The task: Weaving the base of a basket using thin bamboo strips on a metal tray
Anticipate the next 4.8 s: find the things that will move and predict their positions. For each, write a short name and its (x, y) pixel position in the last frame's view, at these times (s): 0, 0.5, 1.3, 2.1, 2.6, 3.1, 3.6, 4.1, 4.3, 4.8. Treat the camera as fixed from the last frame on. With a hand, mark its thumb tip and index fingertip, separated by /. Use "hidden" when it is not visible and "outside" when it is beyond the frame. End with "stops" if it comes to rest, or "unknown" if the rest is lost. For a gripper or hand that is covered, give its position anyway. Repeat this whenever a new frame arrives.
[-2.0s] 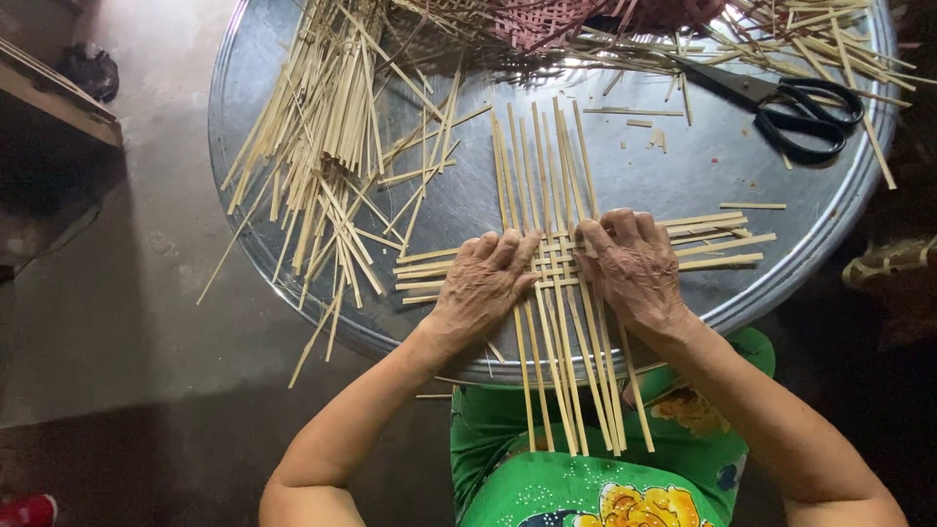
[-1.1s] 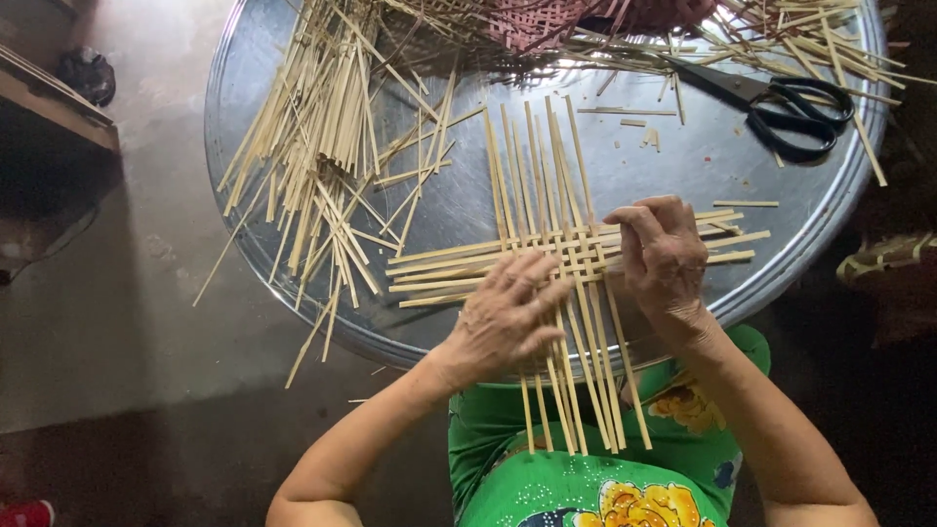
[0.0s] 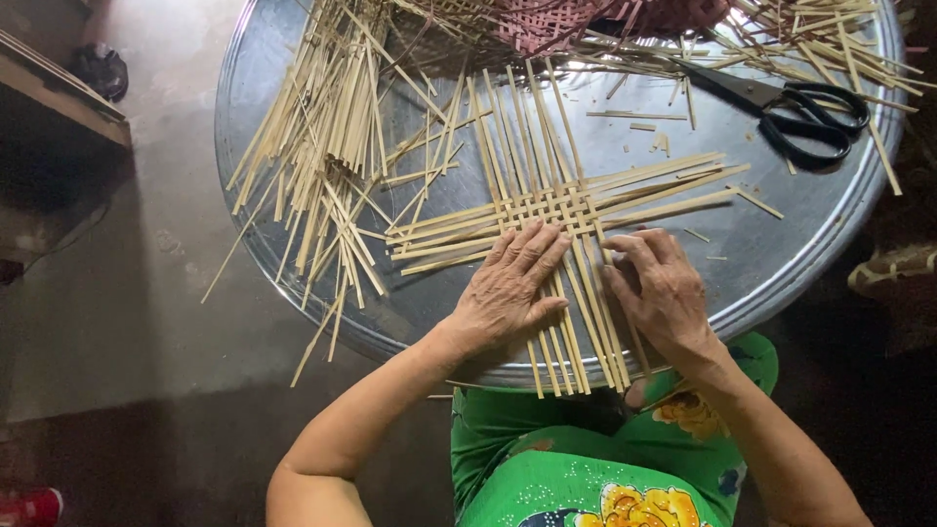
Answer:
left hand: (570, 308)/(569, 242) (571, 311)/(570, 243) (577, 302)/(571, 245) (574, 296)/(575, 242) (575, 298)/(574, 242) (573, 297)/(572, 241) (574, 296)/(570, 240) (559, 249)/(532, 199) (552, 227)/(539, 189) (551, 224)/(540, 194)
right hand: (609, 272)/(606, 246) (610, 267)/(604, 251) (586, 233)/(600, 233) (584, 220)/(594, 221) (592, 222)/(598, 218) (591, 219)/(595, 225) (581, 207)/(572, 184) (577, 218)/(564, 187) stops

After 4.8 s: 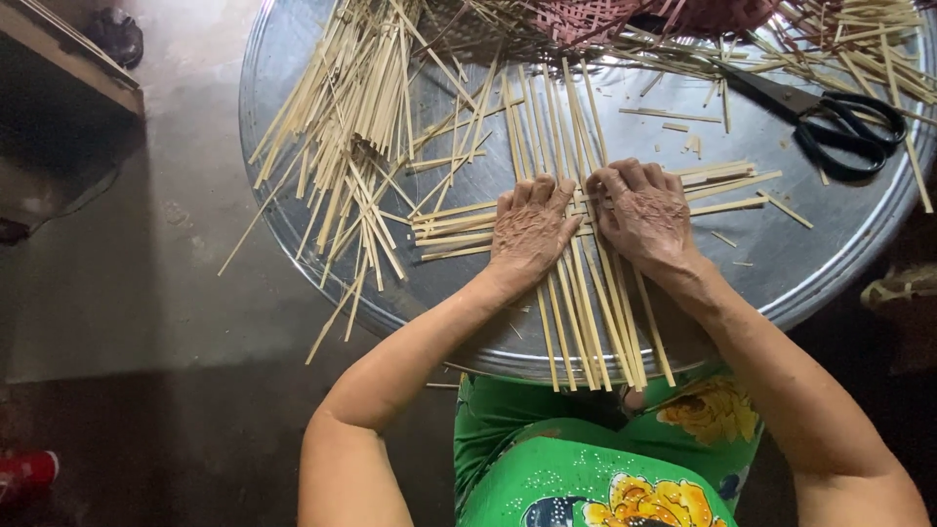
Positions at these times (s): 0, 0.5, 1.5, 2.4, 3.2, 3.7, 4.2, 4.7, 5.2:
left hand: (580, 219)/(571, 188) (583, 221)/(571, 185) (581, 222)/(572, 182) (491, 169)/(505, 162) (513, 188)/(520, 191) (415, 132)/(423, 131) (385, 152)/(373, 144) (375, 139)/(373, 144) (343, 211)/(345, 218)
right hand: (604, 217)/(595, 184) (606, 214)/(597, 181) (576, 172)/(595, 173) (575, 164)/(580, 164) (560, 198)/(558, 184) (563, 190)/(558, 182) (559, 194)/(558, 188) stops

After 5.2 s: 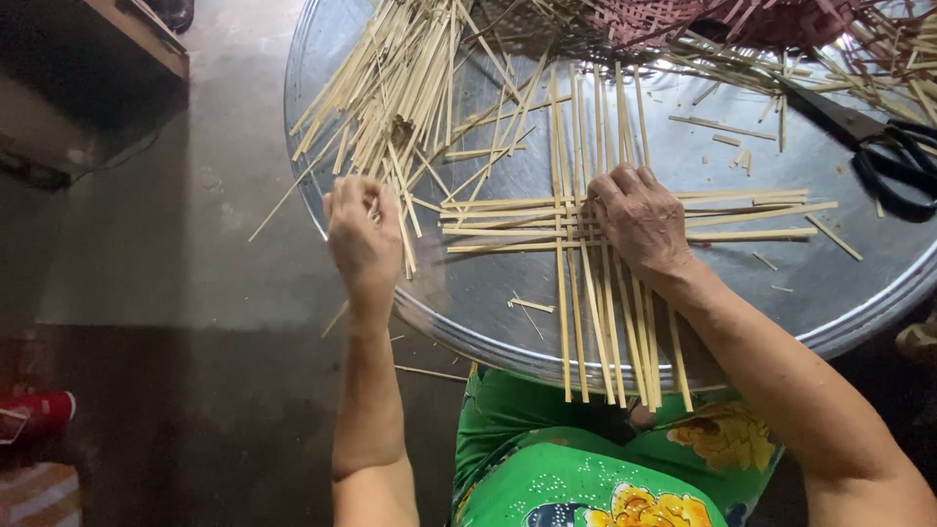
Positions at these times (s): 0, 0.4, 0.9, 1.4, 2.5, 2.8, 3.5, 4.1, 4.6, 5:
long thin bamboo strip: hidden hidden (373, 160) (300, 247) (419, 264) (440, 250) (432, 236) (450, 224) (442, 131) (437, 163)
left hand: (381, 193)/(382, 200) (415, 152)/(412, 153) (320, 249)/(325, 245) (192, 362)/(194, 355) (538, 254)/(535, 242) (527, 233)/(526, 238) (554, 224)/(568, 230) (521, 234)/(525, 241) (259, 214)/(226, 220) (553, 192)/(585, 174)
right hand: (599, 201)/(598, 196) (598, 201)/(599, 198) (594, 198)/(597, 197) (595, 198)/(599, 192) (566, 235)/(562, 230) (569, 235)/(563, 227) (582, 225)/(568, 216) (580, 223)/(567, 215) (614, 186)/(614, 184) (606, 201)/(603, 196)

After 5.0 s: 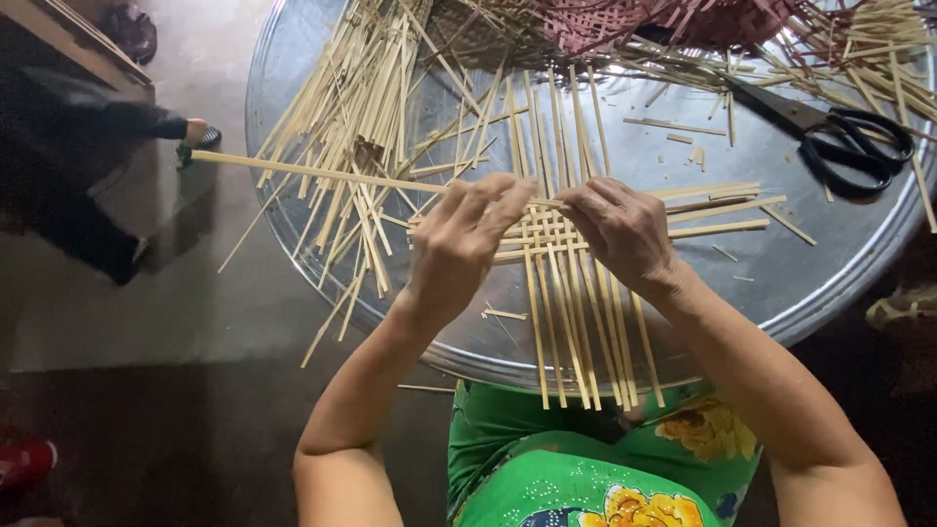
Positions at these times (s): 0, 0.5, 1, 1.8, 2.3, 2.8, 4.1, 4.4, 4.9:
woven bamboo basket base: (567, 227) (567, 227) (567, 227) (567, 227) (567, 227) (575, 225) (586, 253) stops
long thin bamboo strip: (392, 181) (411, 172) (350, 142) (491, 153) (541, 65) (469, 149) (482, 157) (487, 149) (490, 153)
left hand: (506, 201)/(533, 181) (466, 192)/(469, 193) (519, 201)/(531, 187) (467, 149)/(466, 138) (500, 127)/(505, 125) (497, 124)/(502, 112) (540, 96)/(538, 75) (560, 146)/(564, 127) (548, 129)/(562, 96)
right hand: (561, 205)/(558, 200) (570, 196)/(567, 199) (558, 210)/(544, 207) (628, 150)/(638, 163) (633, 151)/(640, 148) (577, 217)/(581, 190) (591, 245)/(607, 219) (597, 251)/(604, 216) (593, 243)/(607, 218)

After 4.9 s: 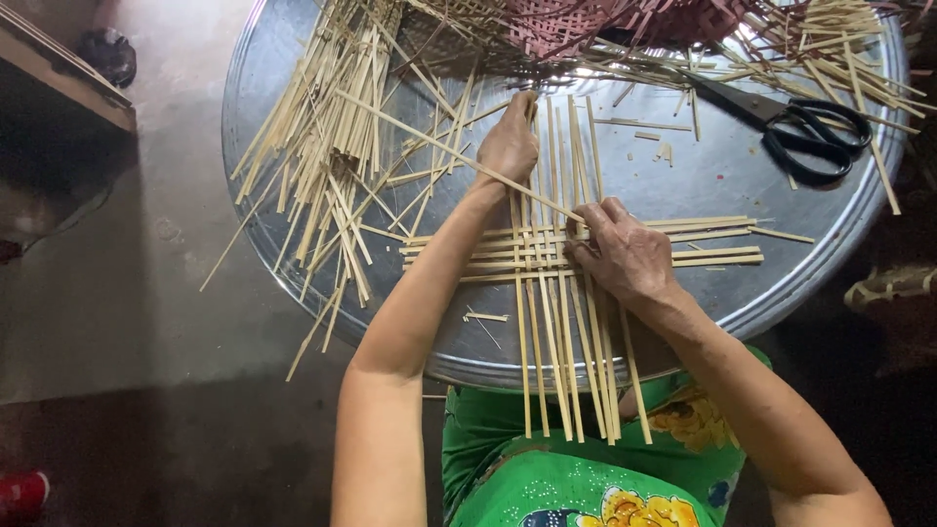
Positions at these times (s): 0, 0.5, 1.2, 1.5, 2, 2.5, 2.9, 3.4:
woven bamboo basket base: (561, 250) (561, 250) (561, 268) stops
long thin bamboo strip: (463, 158) (463, 172) (518, 78) (531, 81) (556, 187) (574, 188) (567, 195) (572, 196)
left hand: (520, 132)/(532, 99) (529, 131)/(549, 100) (539, 131)/(552, 122) (539, 134)/(553, 131) (535, 137)/(543, 118) (551, 232)/(530, 178) (521, 201)/(521, 169) (510, 193)/(507, 191)
right hand: (568, 241)/(580, 217) (561, 245)/(577, 215) (637, 166)/(634, 154) (641, 151)/(633, 164) (621, 191)/(630, 204) (544, 260)/(560, 189) (538, 263)/(558, 197) (544, 261)/(559, 196)

